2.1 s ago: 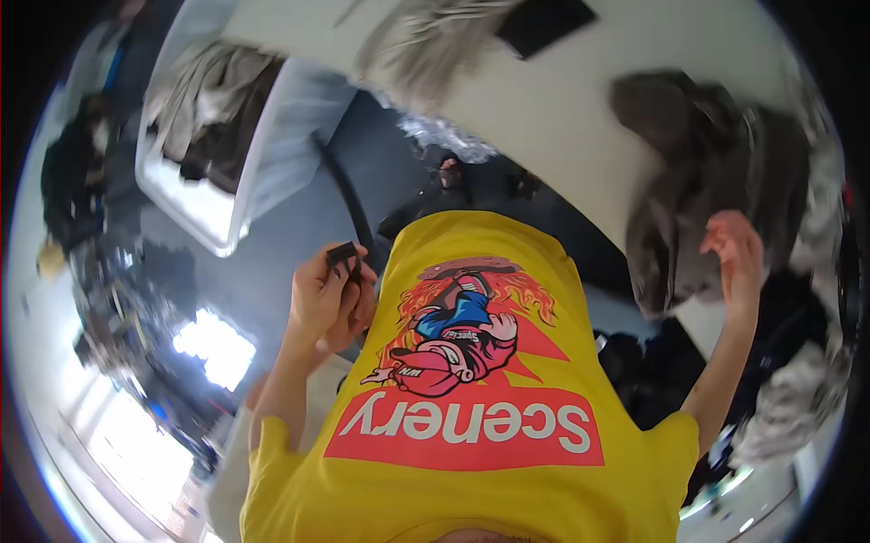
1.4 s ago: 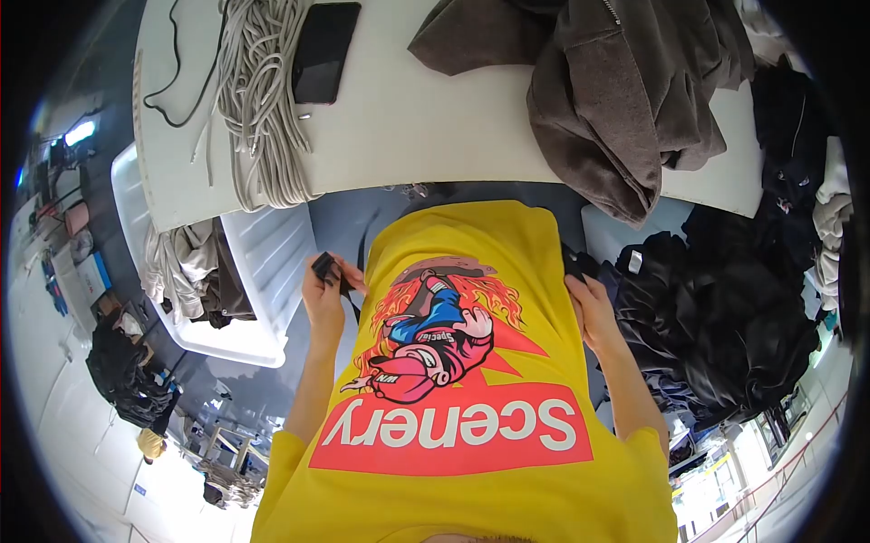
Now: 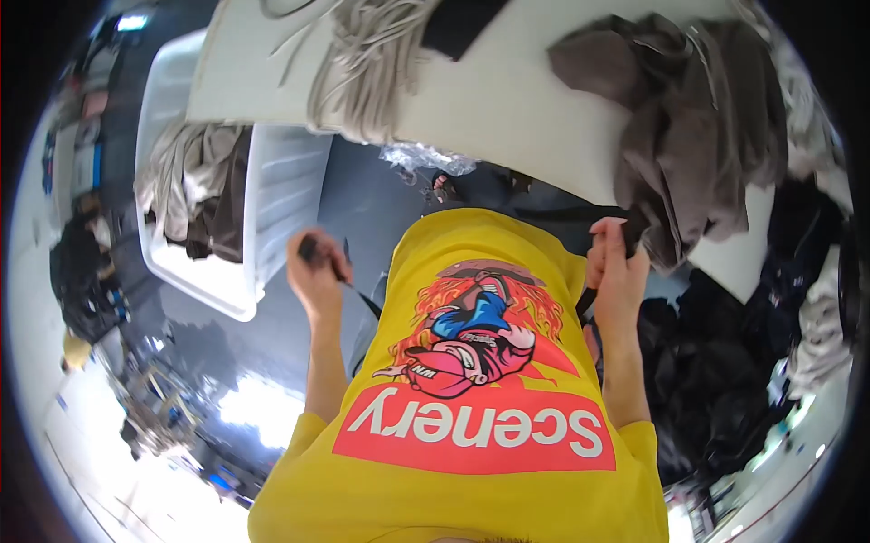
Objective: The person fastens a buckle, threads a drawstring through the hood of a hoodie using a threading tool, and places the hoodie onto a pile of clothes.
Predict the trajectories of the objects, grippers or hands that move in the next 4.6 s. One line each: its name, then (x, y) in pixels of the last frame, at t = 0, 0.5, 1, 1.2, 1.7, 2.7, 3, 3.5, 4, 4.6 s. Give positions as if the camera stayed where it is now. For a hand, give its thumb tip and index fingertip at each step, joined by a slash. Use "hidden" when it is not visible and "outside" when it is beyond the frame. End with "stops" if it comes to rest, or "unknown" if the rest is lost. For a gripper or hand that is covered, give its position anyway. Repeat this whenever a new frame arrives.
dark brown zip hoodie: (687, 129) (687, 129) (687, 129) (687, 129) (687, 129) (687, 129) (687, 129) (616, 83) (618, 79) (680, 114)
wooden stool: hidden hidden hidden hidden hidden hidden (384, 312) (393, 303) (406, 273) hidden
left hand: (321, 247)/(320, 231) (436, 225)/(438, 205) (440, 236)/(444, 218) (446, 242)/(448, 225) (472, 266)/(478, 239) (392, 293)/(405, 290) (372, 247)/(371, 245) (425, 307)/(423, 305) (456, 260)/(450, 257) (476, 61)/(488, 31)
right hand: (609, 218)/(591, 223) (496, 227)/(493, 210) (504, 242)/(500, 226) (500, 246)/(507, 237) (507, 256)/(513, 246) (582, 373)/(585, 368) (696, 255)/(688, 258) (655, 218)/(652, 205) (679, 207)/(679, 206) (744, 192)/(746, 173)

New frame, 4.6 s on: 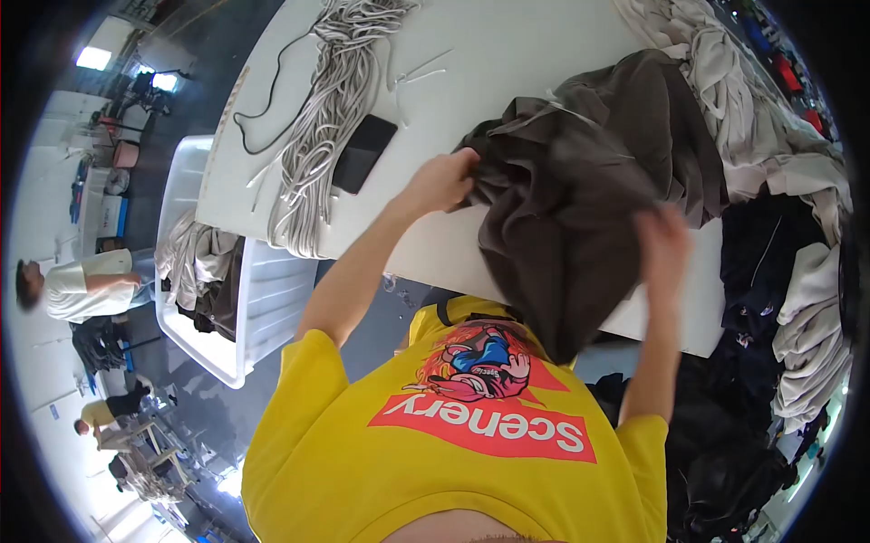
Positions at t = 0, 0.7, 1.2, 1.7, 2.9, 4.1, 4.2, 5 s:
dark brown zip hoodie: (591, 190) (625, 224) (609, 215) (591, 199) (584, 186) (589, 176) (582, 176) (625, 189)
white threading tool: (421, 71) (421, 71) (421, 71) (421, 71) (421, 71) (421, 71) (421, 71) (459, 62)
left hand: (466, 182)/(473, 162) (577, 191)/(584, 169) (532, 170)/(534, 152) (531, 176)/(526, 171) (559, 105)/(559, 119) (310, 129)/(315, 125) (330, 119)/(334, 114) (442, 58)/(439, 59)
right hand: (638, 219)/(641, 208) (593, 344)/(588, 322) (662, 288)/(647, 280) (552, 156)/(557, 182) (602, 237)/(607, 228) (632, 240)/(646, 260) (612, 237)/(632, 253) (624, 231)/(613, 222)

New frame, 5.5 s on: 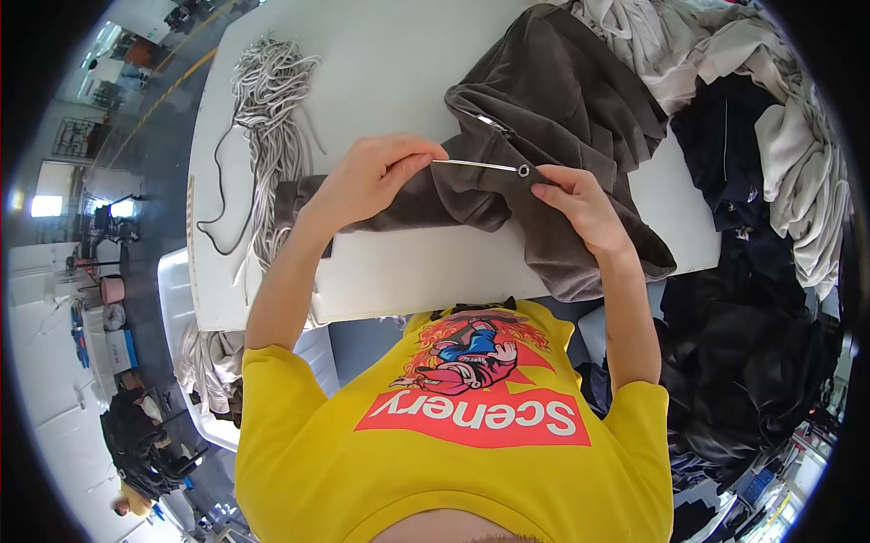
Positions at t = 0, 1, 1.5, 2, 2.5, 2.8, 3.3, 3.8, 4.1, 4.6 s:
dark brown zip hoodie: (551, 149) (563, 143) (557, 145) (549, 147) (496, 135) (421, 159) stops
dark drawstring: (223, 251) (223, 251) (223, 251) (223, 251) (223, 251) (223, 251) (211, 213) (229, 262) (328, 240) (379, 231)
white threading tool: (469, 164) (466, 162) (468, 162) (467, 173) (504, 185) (523, 193) stops
left hand: (422, 159)/(437, 155) (427, 145)/(434, 147) (422, 143)/(427, 149) (445, 153)/(448, 162) (520, 205)/(528, 163) (295, 141)/(296, 130) (241, 164)/(240, 164) (232, 283)/(231, 275) (220, 234)/(222, 223) (287, 225)/(287, 229)
right hand: (535, 190)/(524, 182) (529, 194)/(519, 189) (528, 194)/(521, 191) (515, 201)/(507, 198) (515, 185)/(510, 175) (568, 184)/(564, 164) (508, 211)/(499, 211) (270, 302)/(280, 293) (482, 273)/(473, 280) (570, 269)/(573, 262)

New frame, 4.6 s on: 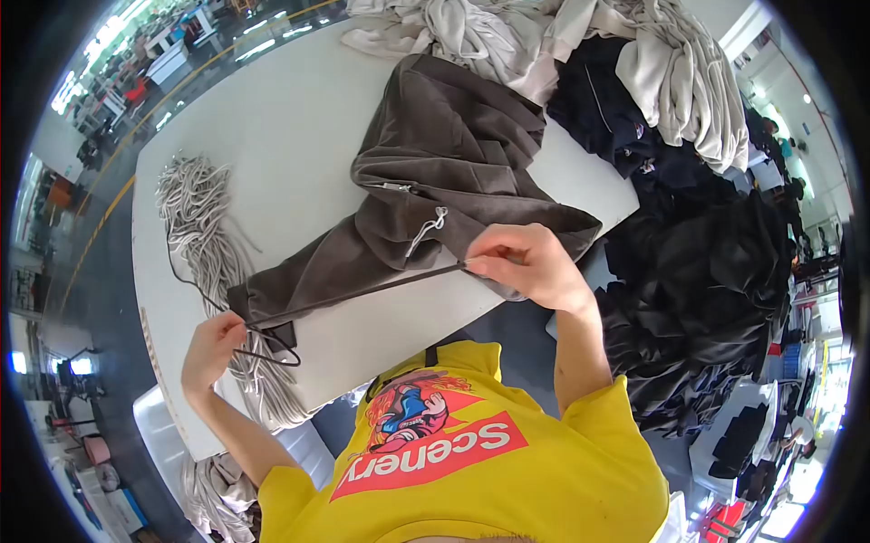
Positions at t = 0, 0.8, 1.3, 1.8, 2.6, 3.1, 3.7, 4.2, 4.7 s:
dark drawstring: (313, 305) (357, 295) (309, 334) (305, 335) (310, 336) (304, 321) stops
white threading tool: (427, 231) (427, 231) (427, 231) (417, 238) (402, 234) (371, 240) (412, 254) stops
left hand: (237, 330)/(238, 334) (437, 263)/(434, 274) (412, 238)/(409, 242) (415, 247)/(412, 251) (412, 231)/(411, 239) (329, 211)/(342, 207) (404, 249)/(404, 238) (402, 251)/(401, 244) (411, 249)/(411, 245)
right hand: (473, 269)/(474, 262) (475, 252)/(476, 246) (451, 220)/(444, 203) (429, 217)/(428, 213) (432, 243)/(409, 213) (437, 245)/(426, 224) (436, 245)/(428, 238) stops

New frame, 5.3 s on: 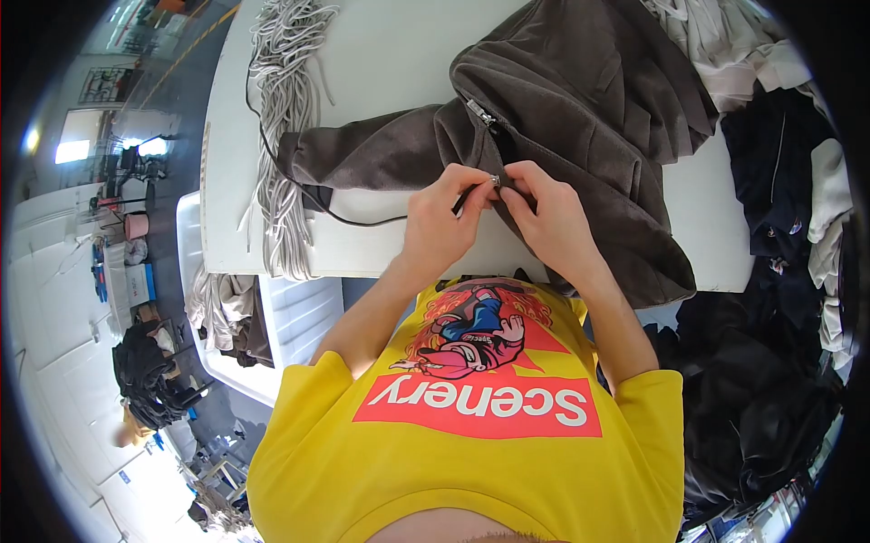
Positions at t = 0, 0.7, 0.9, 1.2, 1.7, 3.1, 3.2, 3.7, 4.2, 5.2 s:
dark brown zip hoodie: (564, 129) (566, 137) (562, 135) (507, 136) (461, 167) (501, 144) (511, 142) (564, 123) (589, 137) (563, 152)
dark drawstring: (333, 214) (329, 219) (326, 219) (308, 251) (288, 286) (291, 258) (289, 250) (311, 218) (298, 205) (307, 217)
white threading tool: (495, 182) (488, 225) (487, 236) (486, 250) (485, 271) (488, 256) (490, 252) (522, 263) (525, 267) (542, 231)
left hand: (486, 186)/(482, 181) (480, 191)/(473, 196) (479, 199)/(474, 199) (480, 209)/(486, 188) (495, 264)/(489, 238) (511, 235)/(488, 228) (508, 233)/(488, 228) (507, 229)/(503, 232) (504, 211)/(506, 231) (521, 194)/(512, 215)
right hand: (508, 193)/(510, 179) (501, 204)/(501, 187) (497, 214)/(497, 198) (498, 208)/(494, 193) (514, 230)/(499, 220) (512, 232)/(506, 222) (515, 229)/(509, 217) (535, 240)/(522, 233) (548, 255)/(540, 255) (559, 228)/(544, 226)

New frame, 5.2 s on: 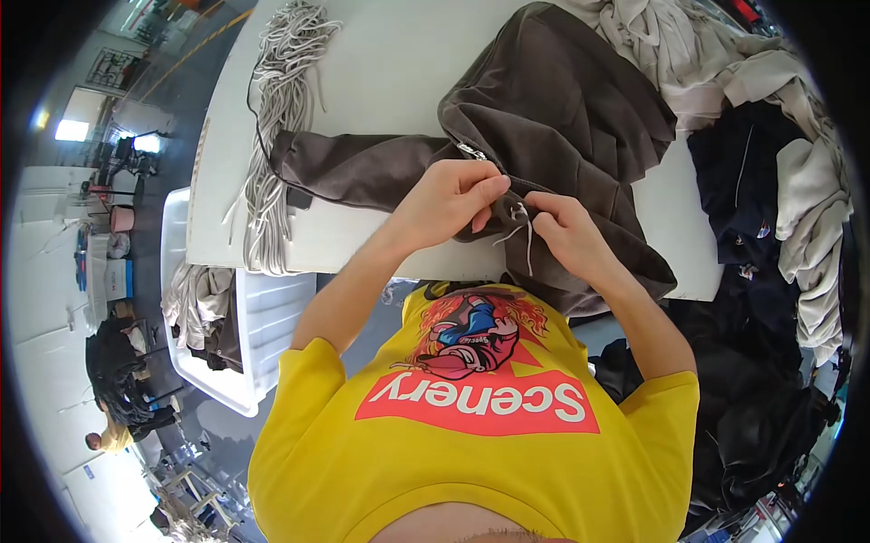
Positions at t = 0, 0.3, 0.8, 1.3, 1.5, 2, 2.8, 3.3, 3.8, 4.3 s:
dark brown zip hoodie: (544, 149) (542, 149) (534, 146) (535, 150) (534, 147) (538, 145) (507, 134) (501, 105) (494, 118) (498, 123)
dark drawstring: (299, 190) (300, 189) (296, 187) (377, 216) (360, 228) (314, 207) (269, 194) (186, 175) (215, 168) (226, 172)
white threading tool: (522, 227) (523, 229) (526, 199) (502, 205) (498, 201) hidden hidden hidden hidden hidden
left hand: (504, 183)/(493, 205) (506, 183)/(491, 204) (487, 192)/(485, 198) (370, 222)/(354, 238) (386, 184)/(381, 183) (504, 215)/(491, 211) (501, 256)/(497, 217) (420, 208)/(458, 175) (464, 227)/(486, 184) (477, 216)/(484, 165)
right hand: (539, 222)/(524, 222) (546, 232)/(528, 228) (571, 208)/(555, 189) (572, 206)/(559, 201) (571, 195)/(560, 185) (529, 228)/(534, 208) (489, 244)/(480, 242) (554, 203)/(573, 196) (493, 218)/(502, 216) (455, 206)/(460, 204)

